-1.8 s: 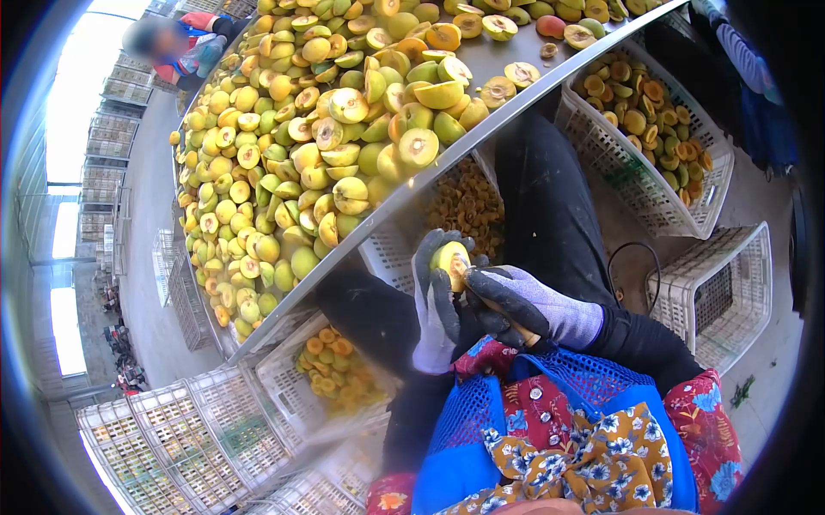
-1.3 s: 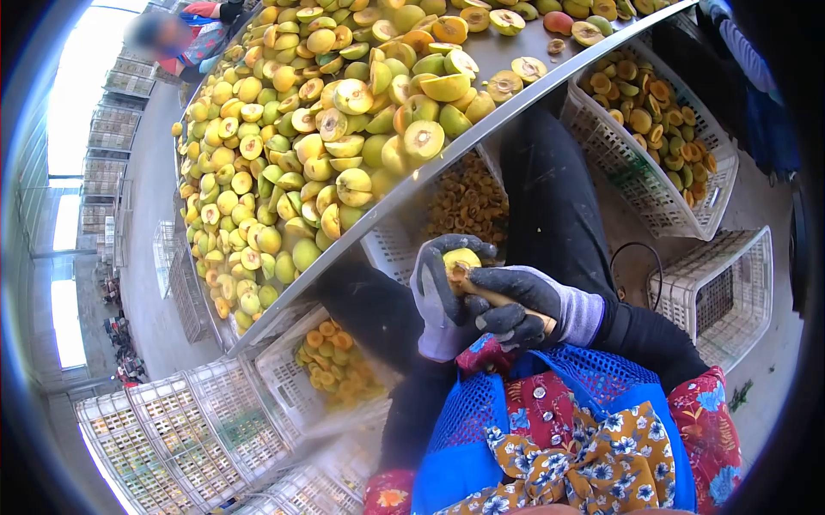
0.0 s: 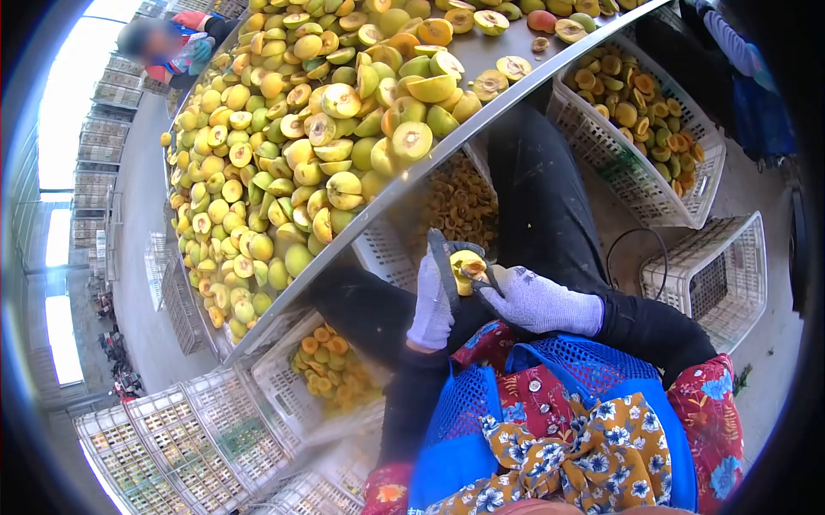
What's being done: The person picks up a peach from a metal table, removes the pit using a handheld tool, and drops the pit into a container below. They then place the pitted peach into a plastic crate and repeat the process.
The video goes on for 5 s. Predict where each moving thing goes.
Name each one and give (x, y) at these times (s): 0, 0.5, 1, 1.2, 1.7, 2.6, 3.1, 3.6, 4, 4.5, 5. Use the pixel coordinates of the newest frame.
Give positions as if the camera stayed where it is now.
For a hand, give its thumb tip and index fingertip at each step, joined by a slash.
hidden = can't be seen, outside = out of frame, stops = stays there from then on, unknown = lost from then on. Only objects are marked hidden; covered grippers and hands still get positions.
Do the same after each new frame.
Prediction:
wooden-handled pitting tool: (494, 283) (480, 265) (440, 259) (434, 265) (444, 280) (457, 278) (461, 247) (456, 214) (400, 211) (393, 230) (409, 239)
yellow peach half: (322, 225) (322, 225) (355, 242) (399, 255) (426, 270) (423, 241) hidden hidden hidden hidden hidden
yellow-green peach half: (344, 191) (344, 191) (344, 191) (344, 191) (344, 191) (344, 191) (344, 191) (325, 184) (334, 211) (387, 233) (400, 236)
left hand: (434, 238)/(474, 253) (308, 291)/(285, 290) (335, 243)/(346, 230) (370, 249)/(388, 236) (389, 255)/(419, 251) (392, 233)/(419, 224) (304, 302)/(284, 302) (321, 176)/(314, 171) (286, 204)/(323, 197) (340, 216)/(371, 213) (362, 220)/(379, 216)
right hand: (477, 291)/(492, 292) (462, 245)/(456, 267) (444, 272)/(452, 258) (437, 285)/(447, 262) (441, 299)/(449, 293) (443, 251)/(443, 284) (439, 222)/(425, 231) (453, 216)/(451, 198) (405, 225)/(414, 209) (396, 251)/(411, 232) (404, 254)/(423, 255)

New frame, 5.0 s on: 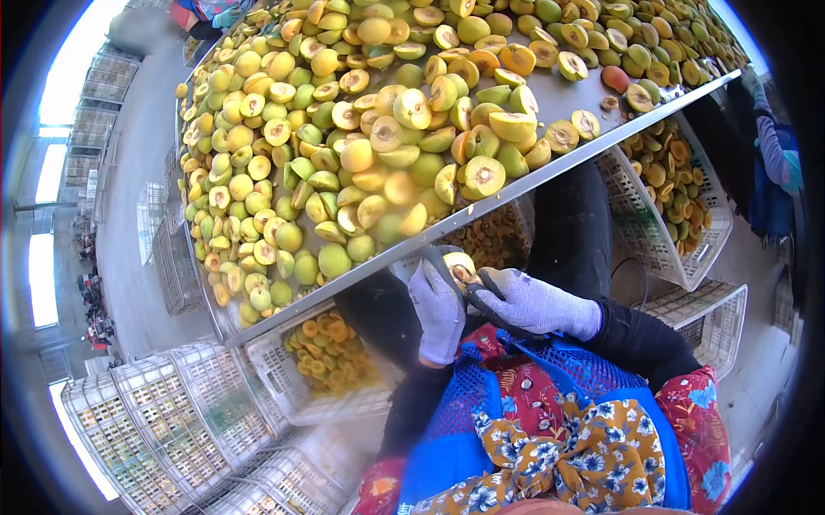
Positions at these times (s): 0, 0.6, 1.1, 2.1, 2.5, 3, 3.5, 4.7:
wooden-handled pitting tool: (477, 282) (482, 282) (482, 294) (490, 293) (495, 289) (520, 316) (528, 315) (528, 281)
yellow-green peach half: (459, 269) (467, 271) (466, 277) (474, 275) (479, 273) (481, 270) (493, 282) hidden
left hand: (435, 255)/(445, 249) (447, 254)/(460, 257) (443, 260)/(456, 262) (453, 257)/(468, 259) (455, 258)/(471, 257) (461, 255)/(478, 255) (479, 261)/(502, 266) (415, 228)/(403, 205)
right hand: (474, 298)/(484, 296) (480, 304)/(496, 286) (479, 311)/(494, 298) (488, 311)/(502, 296) (492, 308)/(500, 300) (498, 290)/(497, 320) (504, 287)/(513, 315) (517, 256)/(498, 274)

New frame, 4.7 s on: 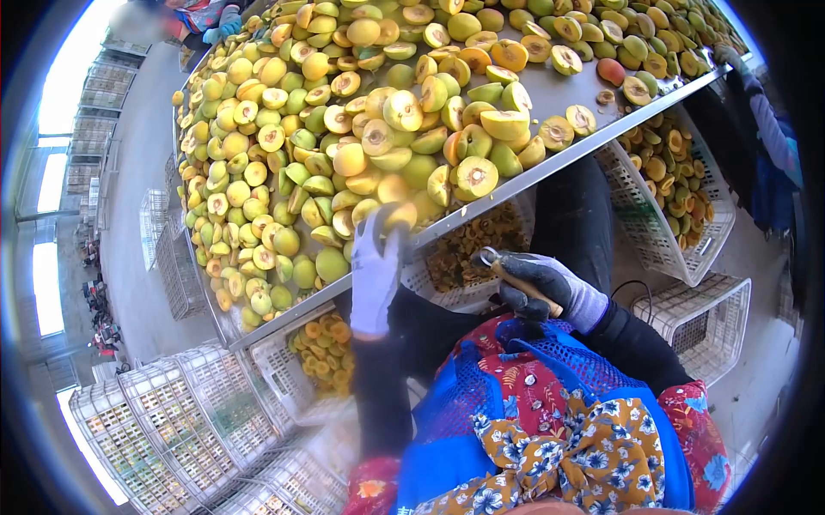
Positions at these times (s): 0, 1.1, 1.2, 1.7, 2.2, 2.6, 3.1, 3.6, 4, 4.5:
wooden-handled pitting tool: (521, 283) (476, 293) (475, 297) (472, 298) (499, 319) (505, 313) (497, 285) (503, 287) (463, 277) (463, 280)
orange-yellow peach half: (404, 216) (459, 285) (457, 288) (456, 284) (467, 282) (466, 279) hidden hidden hidden hidden
yellow peach half: (365, 211) (365, 211) (365, 211) (365, 211) (365, 211) (365, 211) (365, 211) (363, 223) (436, 264) (442, 271)
left hand: (406, 232)/(395, 209) (423, 267)/(457, 258) (426, 268)/(458, 260) (418, 266)/(456, 263) (432, 259)/(476, 265) (431, 252)/(478, 261) (330, 283)/(307, 276) (362, 227)/(343, 219) (405, 252)/(427, 240) (410, 261)/(434, 254)
right hand: (509, 258)/(490, 277) (478, 312)/(492, 294) (475, 314)/(490, 296) (470, 312)/(478, 303) (477, 301)/(479, 326) (483, 280)/(481, 314) (489, 262)/(470, 282) (490, 266)/(471, 282) (464, 297)/(480, 281) (464, 303)/(477, 281)

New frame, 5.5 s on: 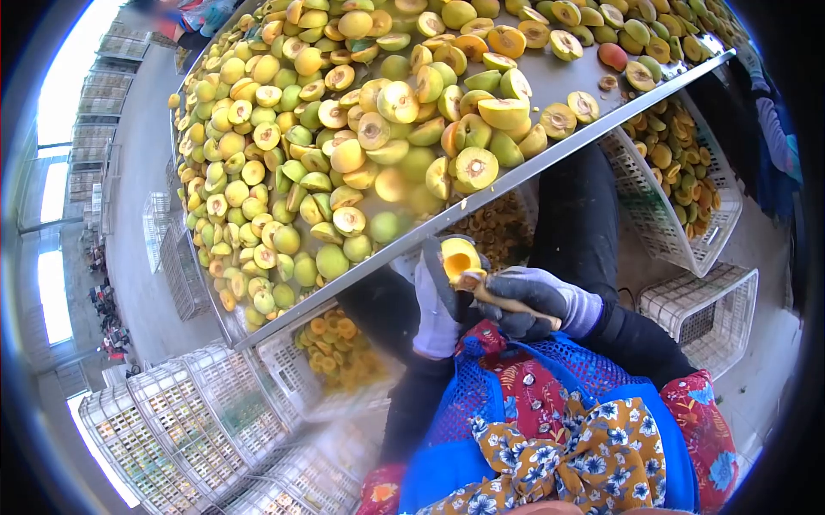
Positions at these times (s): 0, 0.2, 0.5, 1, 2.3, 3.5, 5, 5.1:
wooden-handled pitting tool: (511, 304) (510, 289) (509, 276) (489, 284) (487, 277) (518, 315) (532, 308) (534, 307)
yellow peach half: (459, 260) (433, 280) hidden hidden hidden hidden hidden hidden
pale yellow peach half: (349, 220) (349, 220) (349, 220) (358, 217) (462, 273) (485, 271) (500, 281) (499, 281)
left hand: (438, 252)/(460, 247) (427, 277)/(421, 261) (323, 276)/(297, 279) (360, 223)/(342, 225) (431, 263)/(459, 244) (467, 248)/(482, 257) (495, 263)/(509, 270) (493, 263)/(510, 270)
right hand: (490, 275)/(494, 314) (493, 261)/(486, 299) (499, 247)/(470, 257) (467, 279)/(478, 292) (489, 296)/(500, 278) (489, 289)/(497, 317) (507, 282)/(509, 312) (508, 281)/(513, 310)

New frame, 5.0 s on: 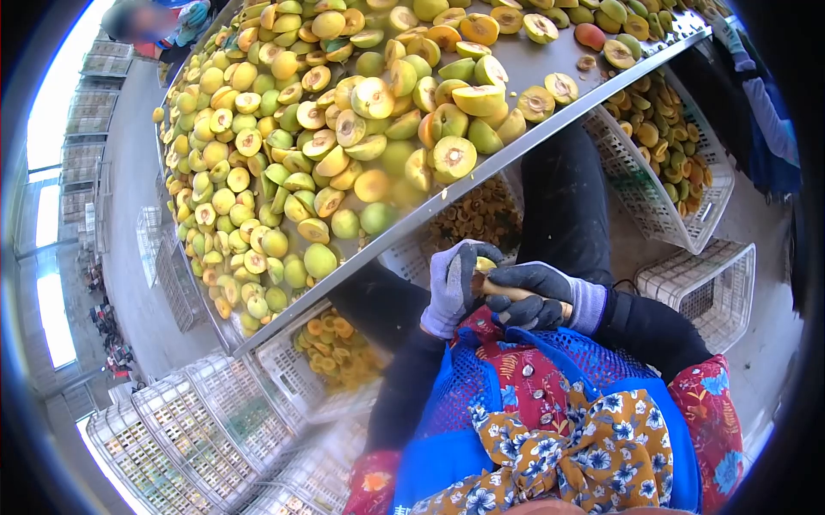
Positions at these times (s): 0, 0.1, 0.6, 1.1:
right hand: (493, 270)/(496, 301) (493, 269)/(499, 298) (479, 280)/(487, 307) (490, 262)/(498, 292)

